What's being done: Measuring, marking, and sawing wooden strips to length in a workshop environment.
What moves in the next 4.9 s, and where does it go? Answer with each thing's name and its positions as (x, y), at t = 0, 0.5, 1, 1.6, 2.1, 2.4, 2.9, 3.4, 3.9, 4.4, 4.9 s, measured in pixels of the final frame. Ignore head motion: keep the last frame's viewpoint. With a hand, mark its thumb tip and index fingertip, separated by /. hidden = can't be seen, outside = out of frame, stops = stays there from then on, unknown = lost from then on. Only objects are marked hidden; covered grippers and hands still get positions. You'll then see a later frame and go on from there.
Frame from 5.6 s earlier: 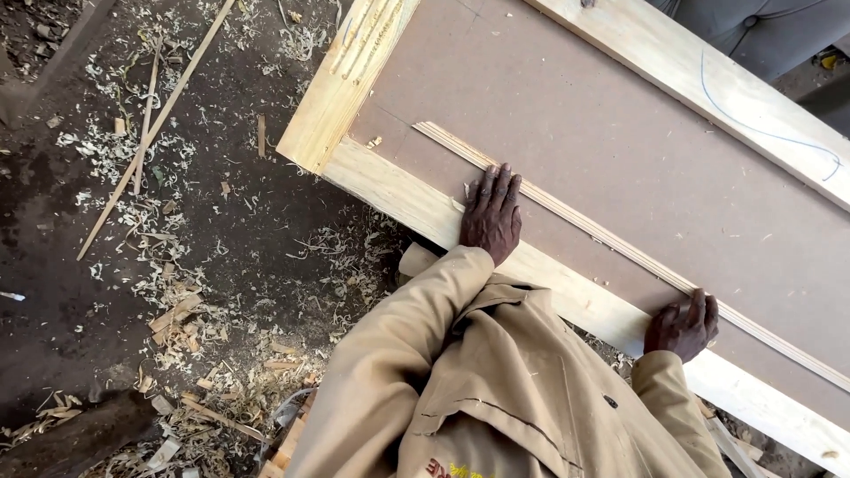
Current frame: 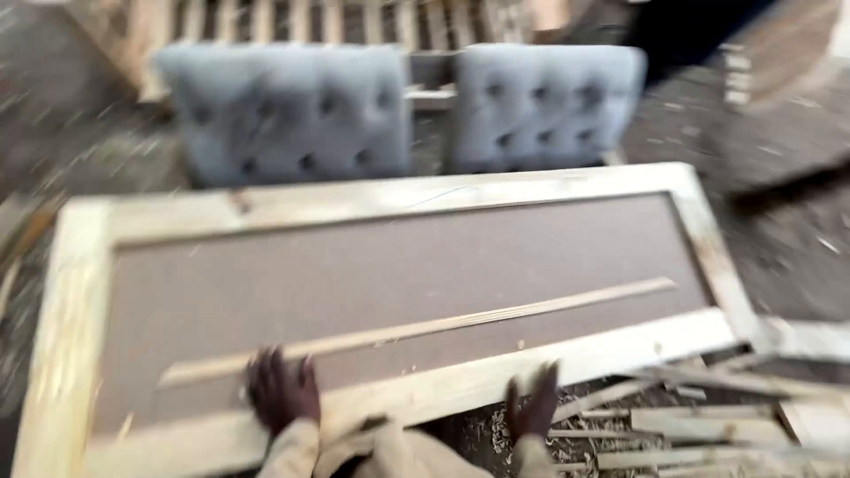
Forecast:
left hand: (309, 356)/(283, 349) (301, 380)/(282, 362) outside/(409, 475) outside outside outside outside outside outside outside outside

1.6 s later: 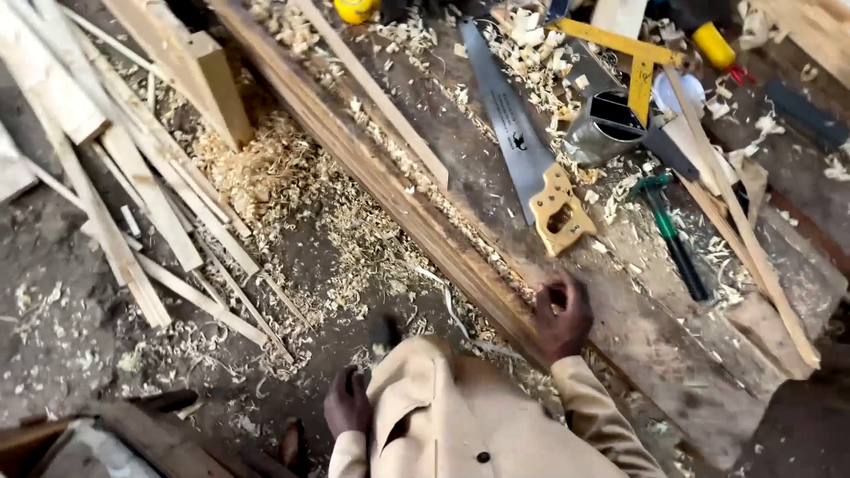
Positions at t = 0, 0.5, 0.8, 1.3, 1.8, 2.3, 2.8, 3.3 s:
long thin wooden strip: (356, 69) (356, 69) (308, 12) outside (364, 65) (397, 102) (489, 160) (489, 160)
yellow tape measure: (353, 7) (353, 7) (353, 7) (353, 7) (353, 7) (353, 7) outside (395, 88)
left hand: (356, 376)/(357, 369) (386, 191)/(388, 187) (407, 129)/(418, 118) (489, 193)/(489, 180) (462, 153)/(459, 143) (500, 196)/(513, 181) (371, 6)/outside (392, 59)/(399, 56)
right hand: (543, 285)/(553, 273) (554, 214)/(564, 218) (579, 180)/(584, 183) (493, 211)/(498, 190) (596, 323)/(605, 310) (621, 327)/(630, 322) (620, 222)/(623, 220) (599, 110)/(618, 66)

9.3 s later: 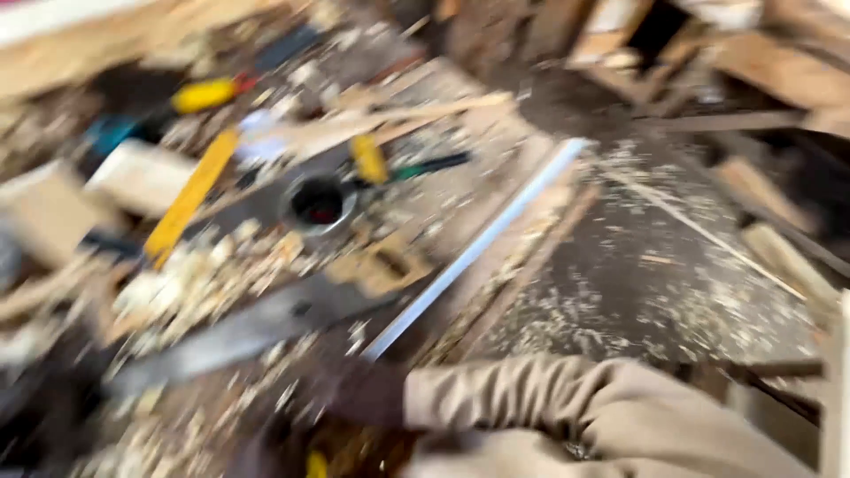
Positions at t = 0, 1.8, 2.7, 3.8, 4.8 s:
right hand: (326, 399)/(314, 393) (220, 452)/(225, 447) outside outside outside

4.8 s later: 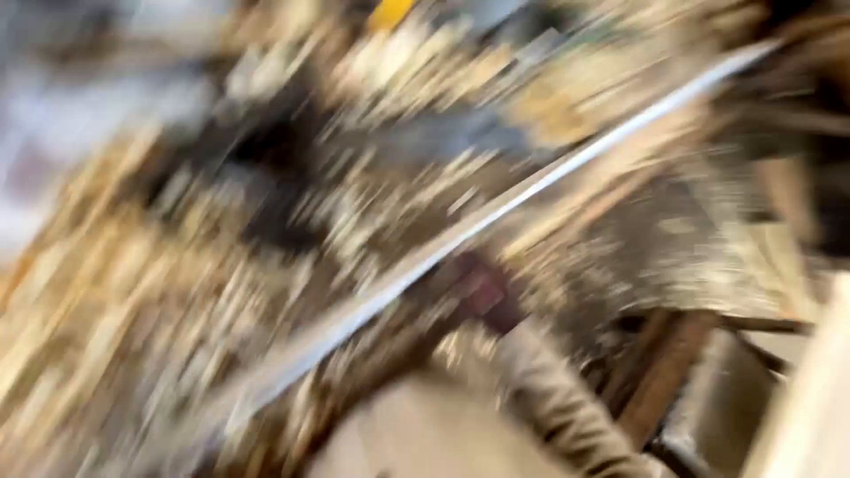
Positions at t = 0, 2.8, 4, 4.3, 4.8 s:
red pencil: (485, 289) (716, 265) (566, 90) (582, 12) (618, 76)
small yellow try square with black handle: hidden (544, 2) (544, 2) (538, 7) (577, 69)
left hand: (172, 341)/(164, 361) (491, 243)/(454, 258) unknown
right hand: (492, 285)/(469, 282) (706, 273)/(685, 255) (548, 91)/(544, 83) (563, 25)/(563, 10) unknown

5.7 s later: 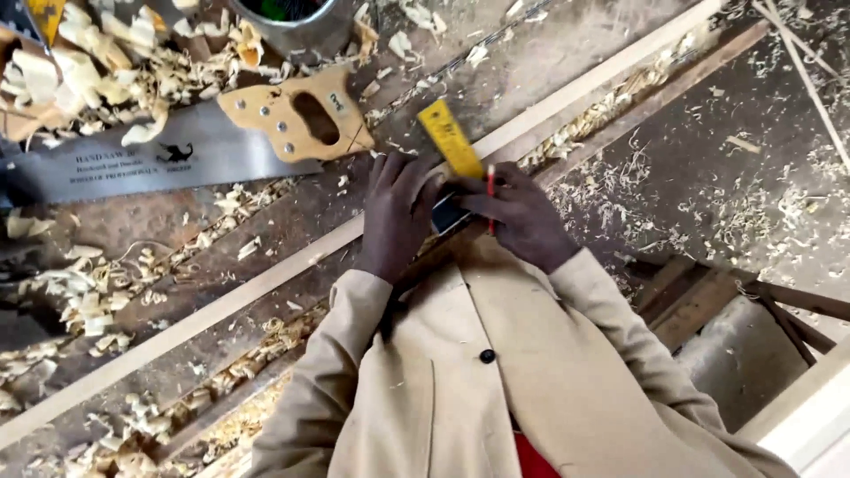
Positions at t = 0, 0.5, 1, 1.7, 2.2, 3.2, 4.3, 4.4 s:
long thin wooden strip: (332, 243) (335, 238) (337, 242) (342, 237) (307, 256) (335, 237) stops
red pencil: (491, 199) (556, 163) (515, 156) (525, 178) hidden hidden (518, 175) (518, 177)
small yellow try square with black handle: (458, 157) (448, 153) (446, 151) (446, 151) (440, 157) (453, 150) stops
left hand: (445, 181)/(440, 160) (471, 205)/(455, 172) (462, 204)/(456, 173) (457, 202)/(456, 175) (460, 216)/(448, 187) (456, 202)/(446, 171) (448, 191)/(445, 178) (448, 191)/(444, 180)
right hand: (484, 208)/(463, 204) (544, 150)/(522, 114) (504, 151)/(495, 140) (504, 169)/(493, 158) (512, 193)/(495, 178) (471, 209)/(483, 163) (483, 207)/(499, 173) (484, 208)/(498, 174)

